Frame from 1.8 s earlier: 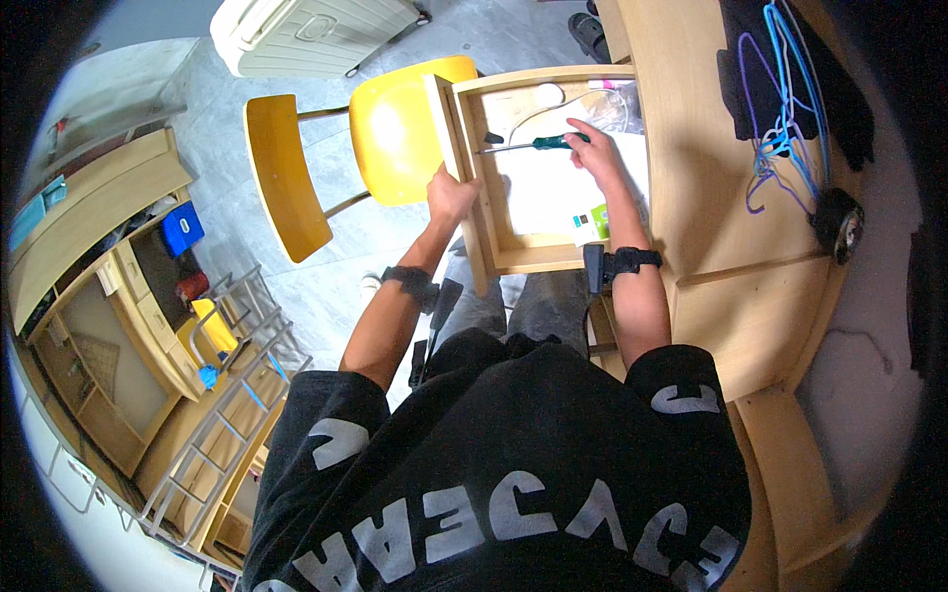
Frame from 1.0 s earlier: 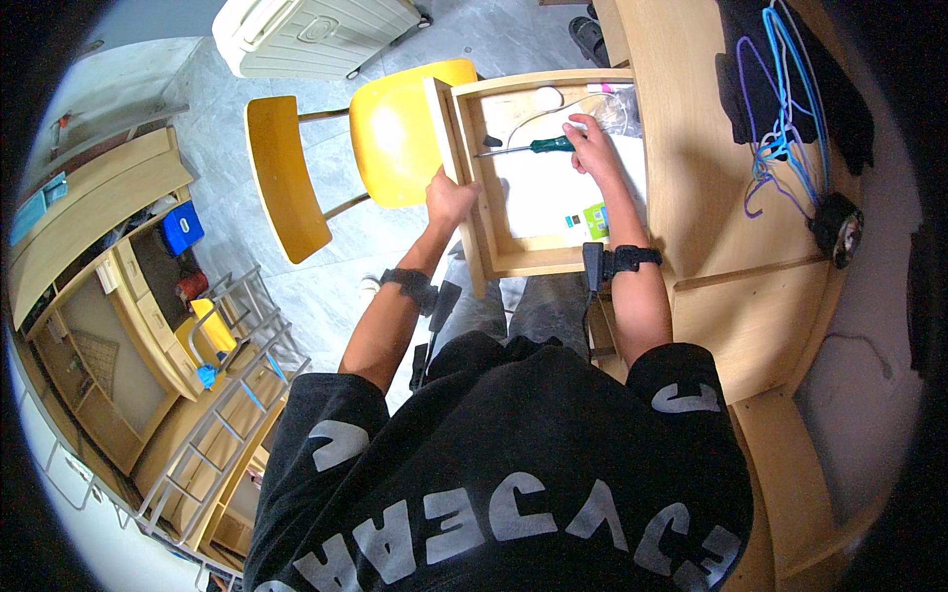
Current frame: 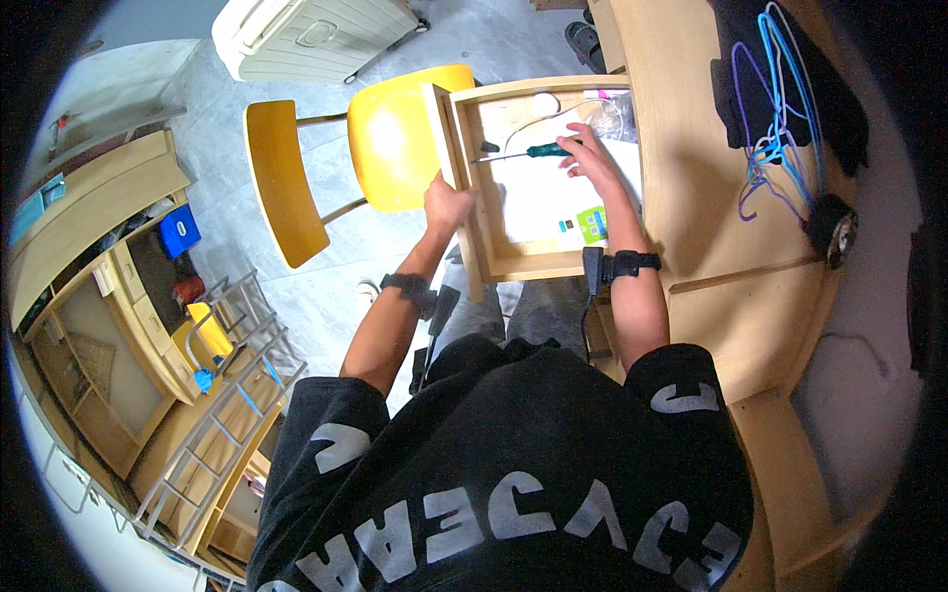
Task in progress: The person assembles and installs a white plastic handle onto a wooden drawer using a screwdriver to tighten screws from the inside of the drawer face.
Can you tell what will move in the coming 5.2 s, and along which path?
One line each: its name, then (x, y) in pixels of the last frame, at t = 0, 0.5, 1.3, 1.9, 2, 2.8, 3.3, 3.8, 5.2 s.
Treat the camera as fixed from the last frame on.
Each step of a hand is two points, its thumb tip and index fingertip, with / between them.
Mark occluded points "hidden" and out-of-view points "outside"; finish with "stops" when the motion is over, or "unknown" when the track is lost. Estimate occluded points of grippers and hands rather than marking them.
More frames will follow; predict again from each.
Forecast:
green-handled screwdriver: (538, 151) (537, 150) (536, 153) (544, 165) (549, 161) (552, 207) (549, 206) (542, 217) (542, 204)
left hand: (473, 187)/(454, 174) (474, 189)/(455, 173) (473, 188)/(456, 173) (481, 221)/(471, 207) (481, 222)/(470, 210) (478, 222)/(474, 212) (478, 221)/(471, 209) stops
right hand: (559, 138)/(566, 128) (564, 133)/(563, 129) (561, 141)/(559, 143) (575, 158)/(573, 157) (582, 158)/(581, 156) (580, 201)/(577, 197) (576, 209)/(573, 195) (570, 223)/(563, 213) (571, 191)/(566, 186)

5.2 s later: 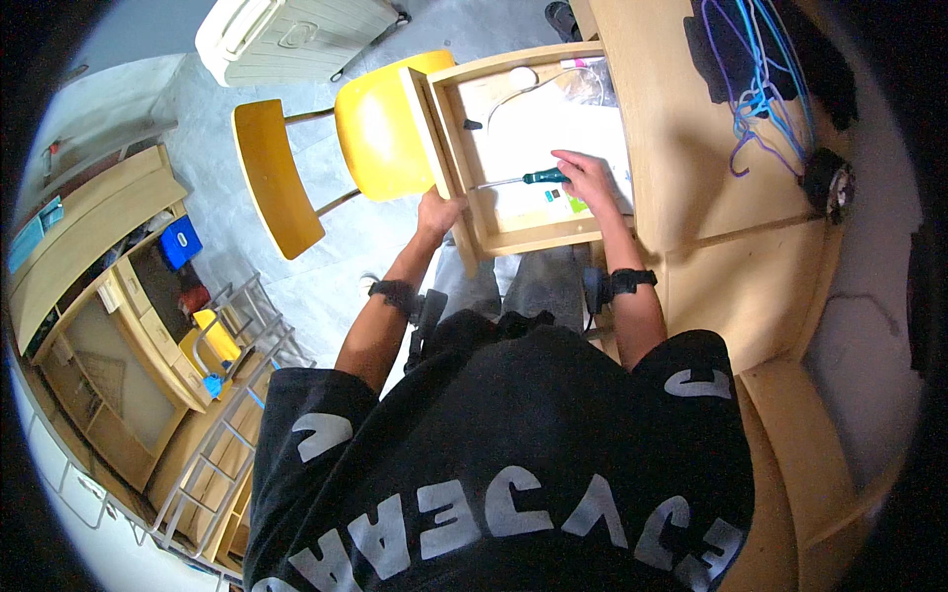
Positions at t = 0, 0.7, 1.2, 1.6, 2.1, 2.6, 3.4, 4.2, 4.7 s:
green-handled screwdriver: (533, 178) (532, 179) (533, 178) (534, 176) (531, 174) (533, 176) (530, 176) (530, 172) (592, 173)
left hand: (465, 201)/(458, 189) (466, 201)/(458, 188) (466, 199)/(459, 188) (466, 199)/(459, 187) (466, 200)/(458, 190) (466, 199)/(460, 186) (463, 200)/(456, 189) (468, 203)/(460, 188) (458, 179)/(447, 156)
right hand: (560, 162)/(556, 158) (558, 164)/(562, 151) (558, 167)/(564, 151) (557, 166)/(565, 151) (556, 159)/(567, 147) (555, 166)/(565, 149) (554, 164)/(556, 170) (550, 170)/(546, 162) (617, 194)/(615, 182)

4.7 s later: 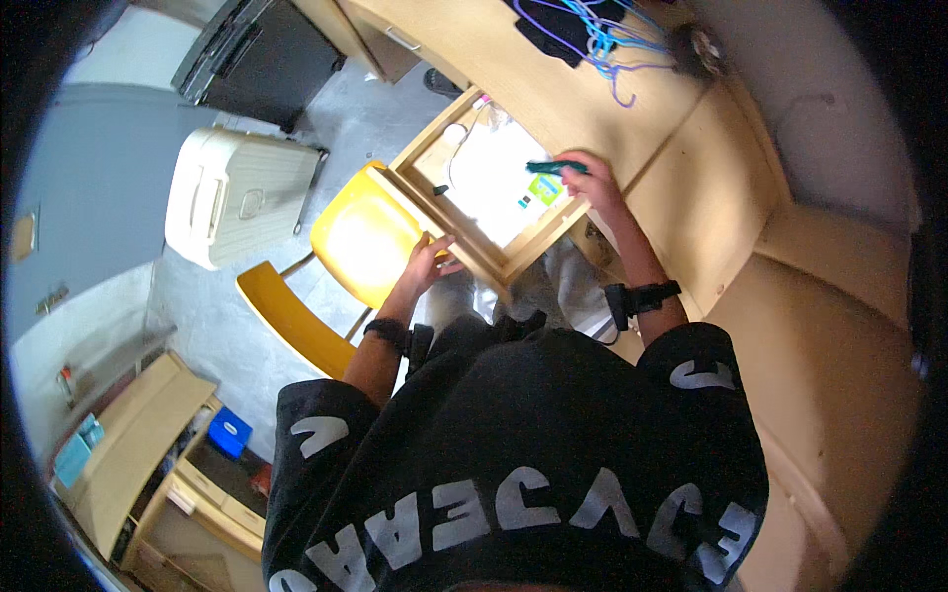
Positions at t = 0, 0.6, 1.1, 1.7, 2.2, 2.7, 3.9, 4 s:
green-handled screwdriver: (539, 167) (625, 264) (615, 254) stops
mostly empty wooden drawer: hidden hidden hidden (551, 290) (557, 288) (542, 312) (539, 327) (541, 327)
left hand: (452, 240)/(432, 233) (452, 202)/(460, 200) (458, 240)/(463, 240) (404, 248)/(408, 246) (412, 260)/(414, 257) (470, 266)/(470, 263) (485, 283)/(485, 277) (487, 282)/(487, 277)
right hand: (566, 171)/(559, 164) (613, 275)/(624, 284) (610, 326)/(603, 325) (572, 303)/(560, 279) (576, 303)/(568, 278) (544, 333)/(539, 309) (522, 289)/(528, 283) (523, 289)/(529, 283)

